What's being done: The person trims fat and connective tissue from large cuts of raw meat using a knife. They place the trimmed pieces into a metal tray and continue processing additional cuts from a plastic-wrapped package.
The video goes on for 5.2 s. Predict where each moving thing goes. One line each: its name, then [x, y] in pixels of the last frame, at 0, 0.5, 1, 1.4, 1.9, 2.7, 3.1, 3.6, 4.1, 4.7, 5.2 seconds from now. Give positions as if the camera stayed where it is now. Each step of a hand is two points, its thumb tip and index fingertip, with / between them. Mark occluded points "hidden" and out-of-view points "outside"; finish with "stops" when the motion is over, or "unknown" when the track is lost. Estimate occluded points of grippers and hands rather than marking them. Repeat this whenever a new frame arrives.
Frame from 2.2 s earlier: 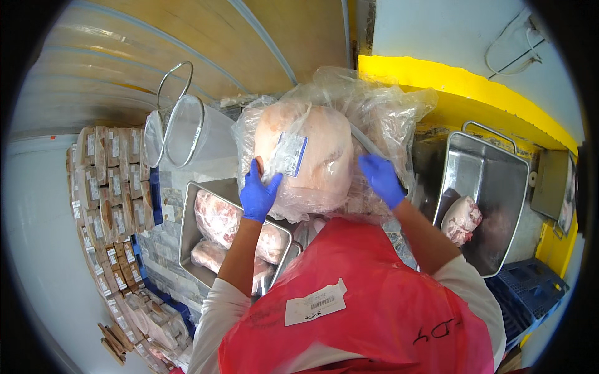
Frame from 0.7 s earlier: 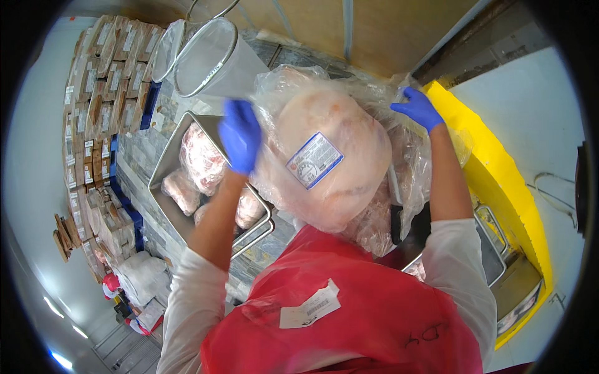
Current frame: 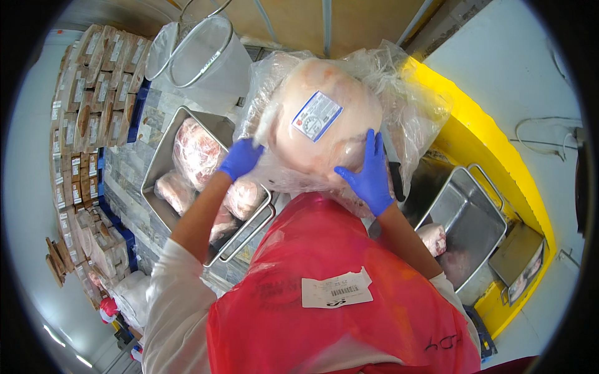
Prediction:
large raw pork leg: [326, 120] [326, 122] [319, 123] [320, 125] [322, 123] [313, 127] [318, 130] [345, 134] [392, 135] [327, 133] [329, 107]
clear plastic wrap with blue label: [299, 126] [292, 122] [264, 134] [271, 143] [274, 128] [276, 115] [272, 126] [295, 123] [343, 103] [283, 141] [274, 119]
left hand: [261, 147]/[250, 138] [255, 97]/[262, 97] [234, 123]/[247, 121] [275, 115]/[276, 116] [254, 94]/[260, 93] [265, 109]/[276, 108] [263, 116]/[274, 116] [294, 119]/[305, 120] [350, 120]/[344, 120] [281, 139]/[293, 139] [266, 111]/[273, 112]
right hand: [340, 170]/[365, 133] [321, 180]/[339, 145] [310, 119]/[313, 102] [271, 140]/[273, 127] [346, 131]/[382, 129] [337, 138]/[375, 131] [362, 141]/[373, 134] [408, 149]/[397, 143] [424, 156]/[418, 148] [360, 135]/[391, 125] [364, 103]/[348, 101]

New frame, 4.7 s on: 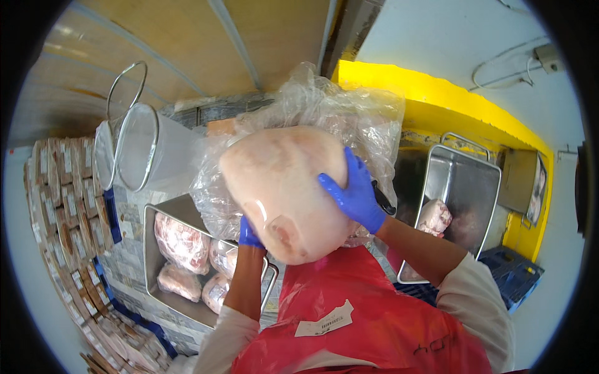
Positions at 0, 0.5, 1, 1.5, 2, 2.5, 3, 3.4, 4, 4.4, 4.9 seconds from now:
large raw pork leg: [290, 190] [278, 175] [300, 164] [284, 208] [292, 226] stops
clear plastic wrap with blue label: [253, 201] [233, 200] [231, 228] [236, 262] [288, 227] [292, 220] [291, 215] [287, 224] [288, 216] [272, 218] [243, 235]
left hand: [250, 201]/[262, 195] [221, 197]/[228, 192] [166, 283]/[168, 284] [178, 280]/[182, 281] [299, 219]/[284, 205] [293, 220]/[285, 213] [298, 223]/[290, 218] [293, 219]/[280, 204] [266, 218]/[259, 207] [259, 228]/[257, 227] [184, 222]/[184, 211]
right hand: [324, 177]/[352, 149] [315, 141]/[298, 142] [349, 148]/[356, 126] [306, 244]/[303, 231] [327, 273]/[336, 269] [328, 220]/[330, 211] [314, 206]/[318, 203] [300, 222]/[303, 216] [340, 188]/[345, 186] [349, 183]/[364, 181] [363, 185]/[362, 183]

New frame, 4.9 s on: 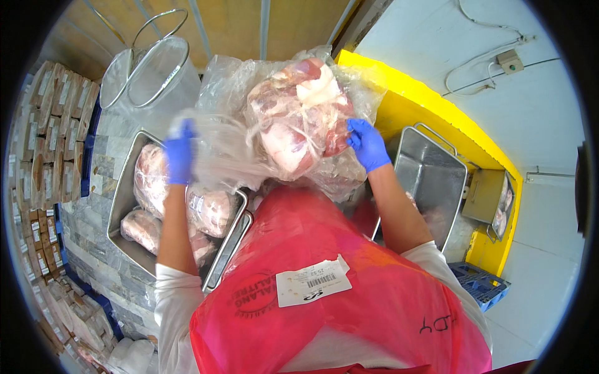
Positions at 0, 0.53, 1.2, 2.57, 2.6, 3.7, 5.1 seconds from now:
clear plastic wrap with blue label: [243, 150] [242, 162] [286, 137] [280, 102] [273, 101] [264, 105] [259, 126]
left hand: [189, 130]/[189, 125] [188, 146]/[173, 146] [276, 142]/[262, 124] [274, 72]/[265, 73] [266, 63]/[259, 66] [256, 42]/[258, 45] [235, 121]/[225, 123]
right hand: [352, 123]/[352, 121] [320, 154]/[322, 146] [330, 143]/[331, 150] [311, 77]/[323, 64] [322, 89]/[335, 76] [305, 118]/[309, 110] [339, 135]/[340, 138]

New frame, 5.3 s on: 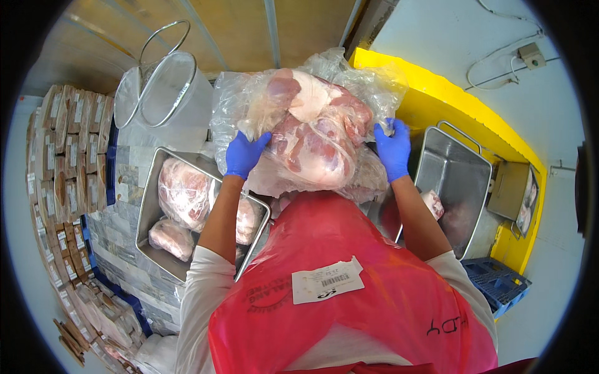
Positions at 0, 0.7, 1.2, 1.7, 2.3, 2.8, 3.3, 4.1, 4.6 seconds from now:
large raw pork leg: [314, 126] [314, 126] [314, 126] [314, 126] [314, 126] [307, 128] [320, 121] [291, 114] [297, 129]
clear plastic wrap with blue label: [271, 140] [282, 145] [276, 137] [276, 148] [277, 156] [283, 155] [306, 165] [255, 171] [279, 187]
left hand: [263, 134]/[247, 133] [230, 128]/[232, 127] [250, 135]/[245, 133] [236, 145]/[234, 148] [256, 157]/[256, 156] [255, 146]/[262, 143] [271, 150]/[275, 154] [195, 176]/[197, 179] [284, 174]/[277, 183]
right hand: [375, 124]/[381, 124] [381, 175]/[387, 177] [350, 131]/[343, 120] [372, 138]/[375, 134] [374, 150]/[370, 150] [362, 148]/[354, 145] [376, 110]/[371, 112] [328, 154]/[323, 158] [296, 190]/[300, 195]

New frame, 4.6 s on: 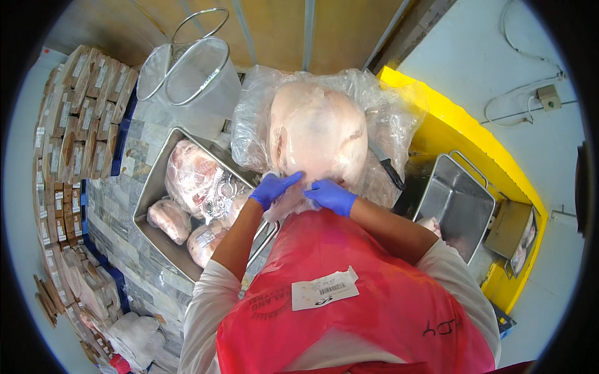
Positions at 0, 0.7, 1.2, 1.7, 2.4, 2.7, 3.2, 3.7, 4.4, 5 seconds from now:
large raw pork leg: [318, 134] [318, 134] [315, 136] [313, 138] [307, 141] [307, 141] [306, 144] [304, 147] [346, 133] [365, 125]
clear plastic wrap with blue label: [290, 187] [262, 156] [270, 148] [268, 153] [259, 146] [257, 145] [256, 156] [258, 161] [310, 154] [316, 132]
black-handled knife: [385, 162] [385, 162] [385, 162] [385, 162] [385, 162] [389, 158] [386, 169] [391, 140] [394, 153] [396, 163]
left hand: [298, 175]/[288, 183] [239, 133]/[244, 129] [279, 123]/[273, 127] [265, 133]/[263, 130] [250, 120]/[246, 126] [256, 115]/[259, 119] [257, 142]/[264, 141] [259, 138]/[268, 138] [309, 122]/[317, 125] [331, 125]/[330, 121]
right hand: [305, 193]/[309, 199] [352, 167]/[360, 159] [291, 107]/[293, 92] [310, 156]/[320, 124] [361, 160]/[374, 145] [386, 183]/[392, 171] [389, 199]/[396, 191] [372, 165]/[390, 151] [393, 145]/[379, 142] [379, 149]/[365, 136]

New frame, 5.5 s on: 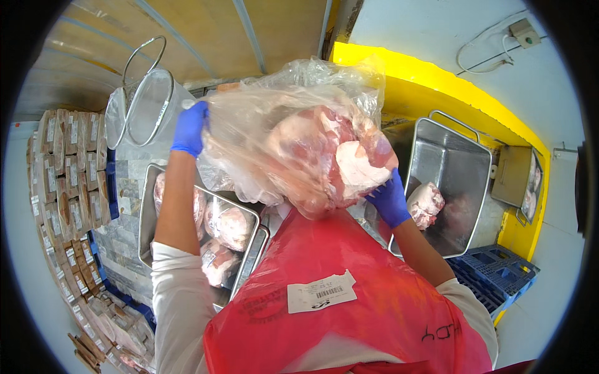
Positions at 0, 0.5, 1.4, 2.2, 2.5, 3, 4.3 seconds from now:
large raw pork leg: [329, 159] [315, 148] [315, 146] [320, 148] [307, 152] [304, 148] [272, 141]
clear plastic wrap with blue label: [257, 140] [224, 172] [296, 118] [303, 110] [261, 109] [261, 140] [239, 183]
left hand: [207, 106]/[210, 114] [155, 176]/[158, 185] [286, 117]/[262, 113] [288, 125]/[260, 109] [286, 125]/[265, 111] [238, 118]/[245, 114] [251, 185]/[237, 168]
right hand: [392, 169]/[379, 165] [320, 116]/[331, 91] [344, 116]/[351, 104] [370, 70]/[366, 73] [249, 82]/[250, 83] [261, 134]/[263, 117] [232, 188]/[232, 173]

